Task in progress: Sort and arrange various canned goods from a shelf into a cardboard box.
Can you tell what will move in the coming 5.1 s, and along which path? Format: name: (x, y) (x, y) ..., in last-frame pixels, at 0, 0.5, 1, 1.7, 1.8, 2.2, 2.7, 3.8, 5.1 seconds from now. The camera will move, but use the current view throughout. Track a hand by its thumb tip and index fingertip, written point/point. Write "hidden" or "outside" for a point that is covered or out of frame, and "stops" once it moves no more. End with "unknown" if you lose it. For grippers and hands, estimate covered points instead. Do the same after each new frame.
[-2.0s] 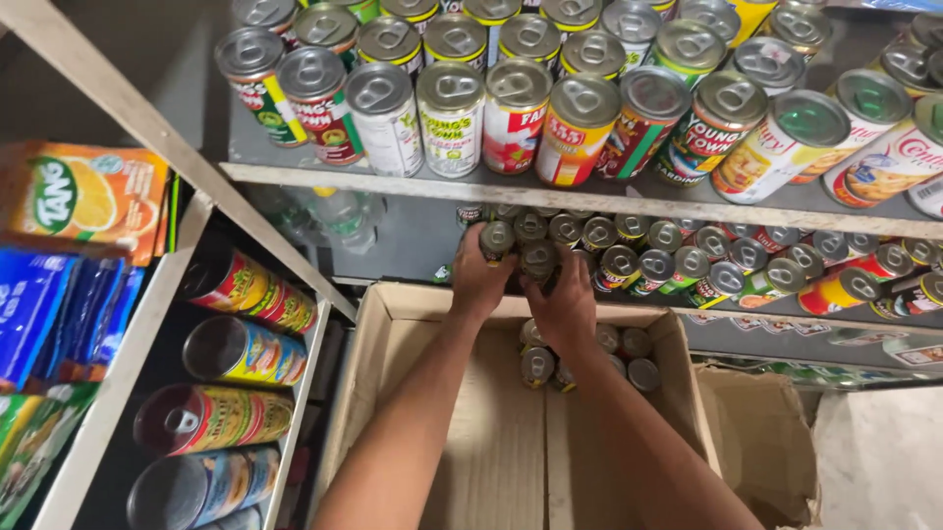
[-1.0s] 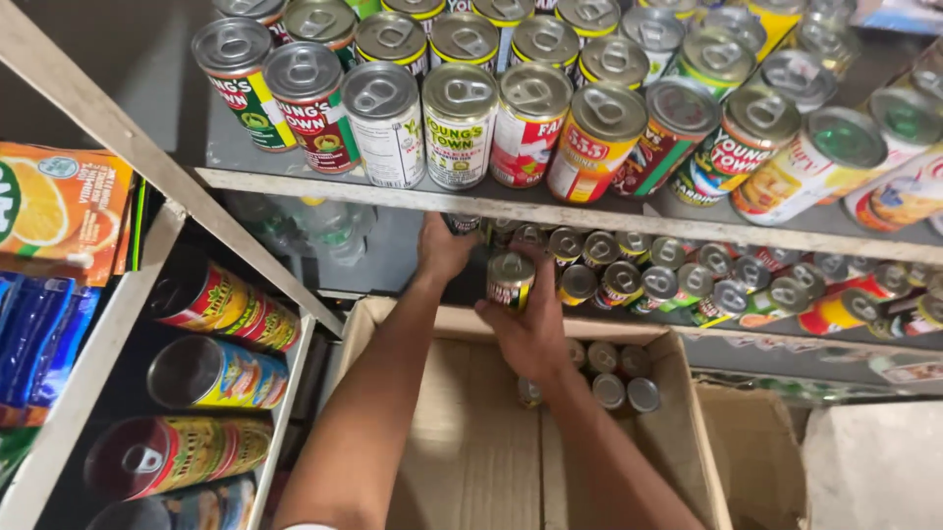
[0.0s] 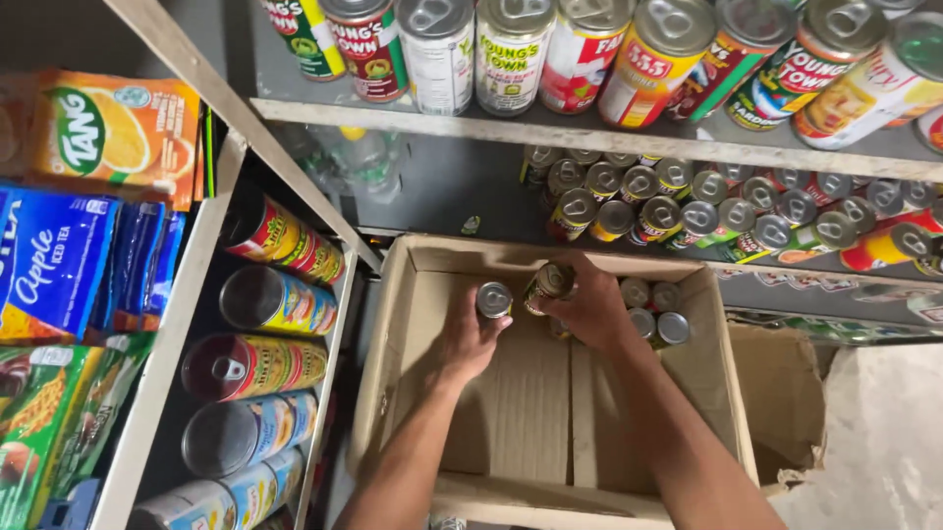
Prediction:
small dark and yellow can with silver lid: (494, 300) (511, 319) (525, 319) (546, 322) (546, 316) (552, 316) (553, 311) (557, 304) (554, 302)
small black and yellow sardine can: hidden hidden hidden (657, 334) (637, 344) (595, 318) hidden (584, 304) (583, 302)
left hand: (508, 317)/(480, 285) (521, 336)/(504, 303) (527, 339)/(515, 310) (542, 339)/(528, 308) (542, 338)/(525, 307) (529, 332)/(505, 280) (528, 289)/(515, 271) (528, 283)/(522, 269) (497, 277)/(492, 296)
right hand: (533, 304)/(555, 259) (526, 305)/(540, 263) (590, 306)/(594, 288) (631, 339)/(655, 315) (622, 353)/(643, 325) (566, 338)/(579, 298) (559, 293)/(584, 272) (556, 321)/(580, 294) (582, 327)/(605, 295)

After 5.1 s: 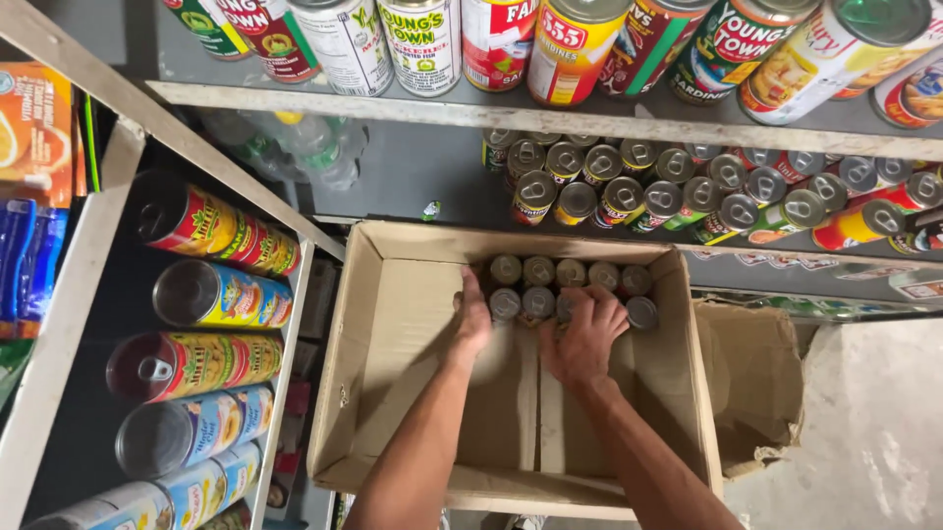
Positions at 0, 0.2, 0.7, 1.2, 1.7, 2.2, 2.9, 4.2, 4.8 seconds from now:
small dark green-label can: (498, 147) (498, 147) (498, 147) (498, 147) (498, 147) (489, 117) (422, 125) (458, 290) (472, 281)
small dark can with yellow trim: hidden hidden hidden hidden (518, 157) (536, 99) hidden (497, 288) (465, 324)
left hand: (461, 271)/(461, 290) (488, 275)/(489, 266) (484, 295)/(485, 264) (452, 295)/(442, 268) (467, 197)/(461, 172) (496, 115)/(499, 57) (462, 133)/(435, 83) (467, 304)/(450, 273) (456, 352)/(442, 304)
right hand: (544, 323)/(567, 289) (556, 305)/(573, 282) (560, 311)/(504, 291) (535, 351)/(483, 337) (531, 225)/(544, 210) (504, 132)/(541, 90) (516, 115)/(525, 85) (504, 307)/(530, 267) (460, 350)/(459, 305)

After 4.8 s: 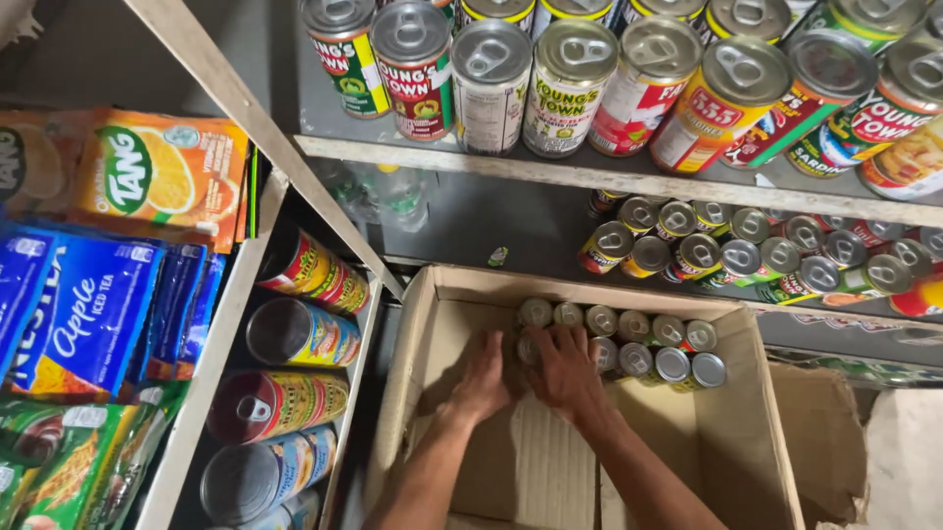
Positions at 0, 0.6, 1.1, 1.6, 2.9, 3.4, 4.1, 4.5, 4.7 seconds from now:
small black and yellow can with gold lid: hidden hidden (656, 199) (656, 199) (598, 171) (579, 170) (489, 312) (480, 343) (491, 350)
small black can with yellow rim: hidden hidden hidden hidden (639, 176) (642, 180) (596, 258) (527, 307) (513, 316)
left hand: (517, 379)/(502, 327) (571, 360)/(554, 327) (499, 366)/(481, 347) (691, 447)/(665, 383) (595, 184)/(606, 154) (584, 168)/(568, 137) (497, 326)/(471, 272) (488, 359)/(474, 317) (495, 368)/(489, 325)
right hand: (527, 376)/(526, 328) (556, 370)/(575, 342) (716, 382)/(667, 372) (703, 376)/(679, 417) (626, 223)/(631, 180) (629, 227)/(629, 176) (611, 293)/(642, 260) (535, 335)/(548, 288) (520, 335)/(526, 290)

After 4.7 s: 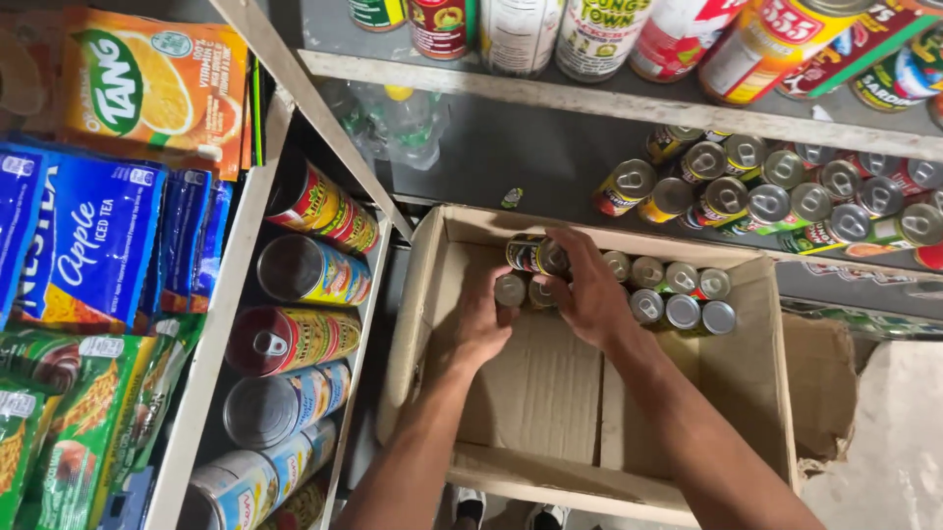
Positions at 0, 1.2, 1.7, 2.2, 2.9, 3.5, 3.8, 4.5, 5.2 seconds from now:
small black can with yellow rim: (536, 256) (518, 241) stops
left hand: (509, 311)/(505, 265) (509, 257)/(497, 239) (506, 266)/(499, 241) (505, 262)/(498, 238) (820, 443)/(794, 362) outside/(939, 402) outside outside outside
right hand: (543, 276)/(555, 227) (550, 291)/(571, 256) (532, 340)/(540, 309) (538, 344)/(545, 316) (761, 329)/(653, 321) outside outside outside outside

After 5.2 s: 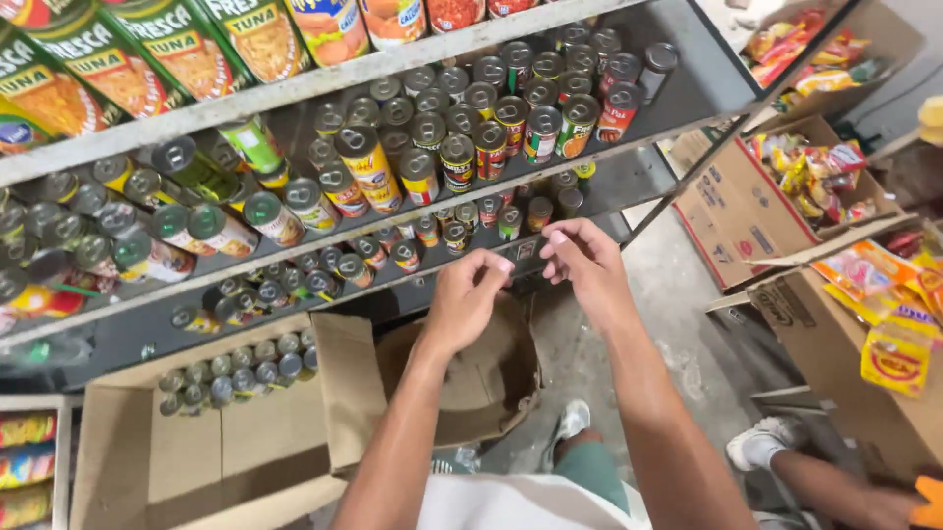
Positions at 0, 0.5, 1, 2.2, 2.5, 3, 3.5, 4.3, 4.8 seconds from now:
black Family's sardines can: hidden hidden hidden (454, 234) (454, 234) (454, 234) (454, 234) (454, 234) (455, 213)
black Family's sardines can: hidden hidden hidden hidden hidden (472, 217) (472, 217) (472, 217) (471, 196)
left hand: (503, 258)/(506, 266) (601, 223)/(598, 230) (624, 207)/(620, 216) (667, 227)/(661, 238) (653, 243)/(648, 250) (590, 253)/(592, 255) (543, 266)/(535, 260) (499, 256)/(482, 247) (483, 217)/(448, 216)
right hand: (558, 229)/(549, 226) (651, 185)/(638, 185) (672, 174)/(656, 171) (688, 156)/(667, 157) (689, 159)/(669, 160) (659, 174)/(643, 174) (638, 206)/(629, 199) (538, 239)/(536, 226) (484, 216)/(475, 191)

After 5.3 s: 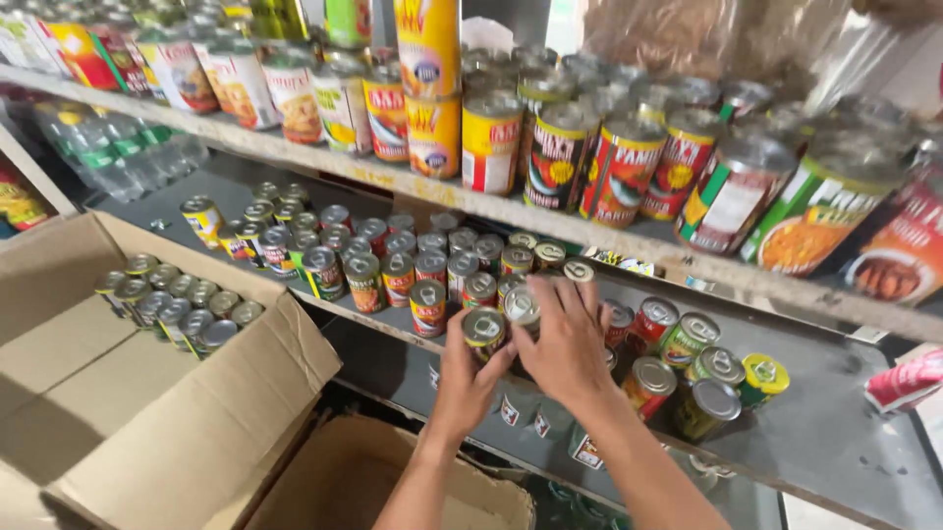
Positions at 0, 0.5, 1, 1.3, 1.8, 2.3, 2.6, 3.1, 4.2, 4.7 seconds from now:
black Family's sardines can: (485, 334) (350, 379) outside outside outside outside outside outside (43, 242) hidden
black Family's sardines can: (523, 308) (544, 342) (179, 96) outside outside outside outside outside outside outside
left hand: (512, 344)/(481, 306) (225, 229)/(352, 263) unknown
right hand: (520, 326)/(535, 277) (628, 204)/(510, 208) unknown

